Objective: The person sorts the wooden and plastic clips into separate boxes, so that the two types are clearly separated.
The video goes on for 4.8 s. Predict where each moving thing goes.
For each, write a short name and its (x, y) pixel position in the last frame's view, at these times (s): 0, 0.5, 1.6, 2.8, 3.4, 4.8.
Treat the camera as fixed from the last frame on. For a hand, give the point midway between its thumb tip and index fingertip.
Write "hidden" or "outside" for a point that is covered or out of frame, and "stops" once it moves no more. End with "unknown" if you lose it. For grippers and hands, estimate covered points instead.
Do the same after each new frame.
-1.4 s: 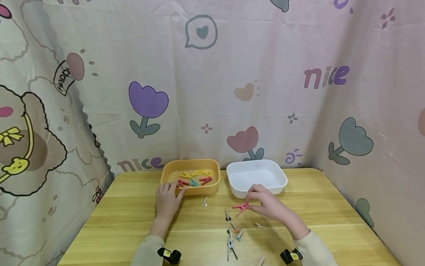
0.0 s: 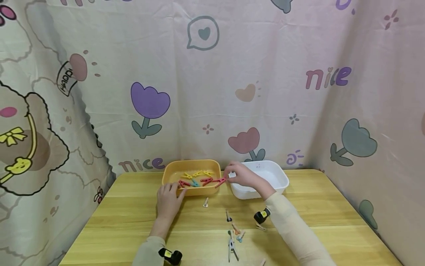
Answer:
pink plastic clip: (220, 181) (212, 174) (203, 169) (200, 170) (201, 177) (201, 177)
right hand: (221, 181) (213, 175) (204, 169) (201, 171) (200, 169) (209, 170)

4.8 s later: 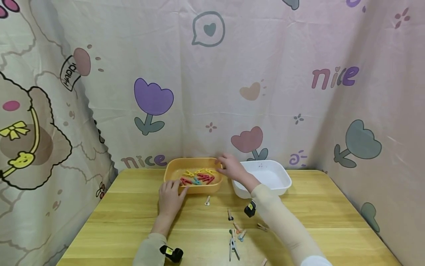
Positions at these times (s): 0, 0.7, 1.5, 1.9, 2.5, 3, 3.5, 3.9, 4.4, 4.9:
right hand: (211, 169) (221, 183) (239, 202) (237, 213) (233, 232) (233, 250) (232, 258) (234, 258) (236, 256) (234, 250)

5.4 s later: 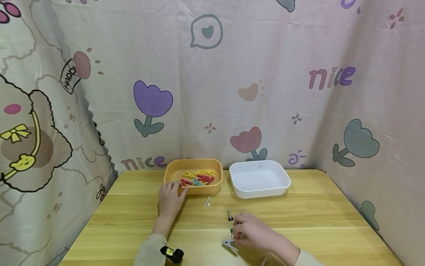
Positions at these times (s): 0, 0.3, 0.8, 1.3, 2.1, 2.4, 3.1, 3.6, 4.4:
gray plastic clip: (229, 244) (228, 241) (224, 230) (226, 215) (223, 199) (220, 192) (210, 174) (203, 170) (188, 162)
right hand: (232, 245) (231, 241) (228, 229) (228, 215) (226, 199) (222, 192) (212, 175) (204, 169) (188, 163)

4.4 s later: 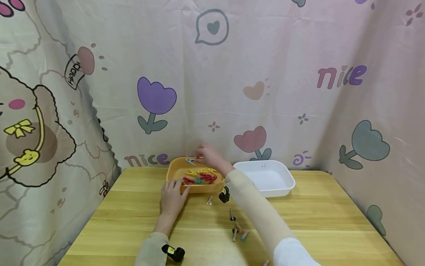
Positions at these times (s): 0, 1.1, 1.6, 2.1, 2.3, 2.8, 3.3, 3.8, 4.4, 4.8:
gray plastic clip: (191, 160) (183, 159) (181, 169) (183, 173) stops
right hand: (190, 162) (183, 158) (181, 159) (182, 159) (182, 159) (190, 158) (199, 162) (210, 169) (230, 178) (241, 181)

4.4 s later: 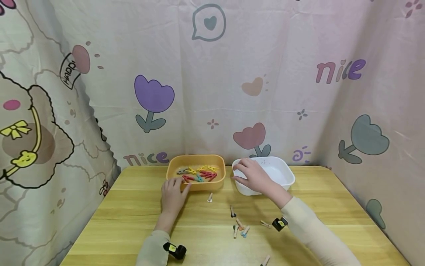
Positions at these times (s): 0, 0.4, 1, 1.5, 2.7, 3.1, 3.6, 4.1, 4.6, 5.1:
left hand: (182, 185) (182, 186) (182, 185) (182, 185) (182, 186) (181, 186) (181, 181) (190, 183) (203, 194) (204, 199)
right hand: (230, 176) (241, 179) (263, 184) (271, 185) (274, 190) (276, 192) (274, 189) stops

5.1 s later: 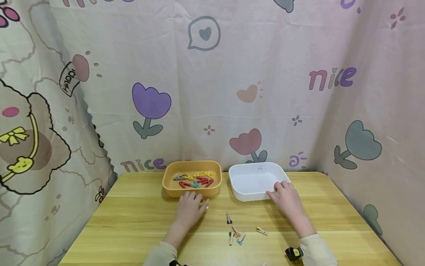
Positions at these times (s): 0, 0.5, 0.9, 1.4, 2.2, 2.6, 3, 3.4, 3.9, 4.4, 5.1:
wooden clip with white decoration: (207, 205) (206, 203) (207, 203) (209, 201) (215, 197) (217, 191) (221, 189) (226, 186) (230, 182) (237, 174) (244, 163)
left hand: (200, 204) (200, 207) (201, 207) (203, 206) (209, 201) (211, 194) (215, 192) (219, 189) (224, 183) (230, 175) (238, 166)

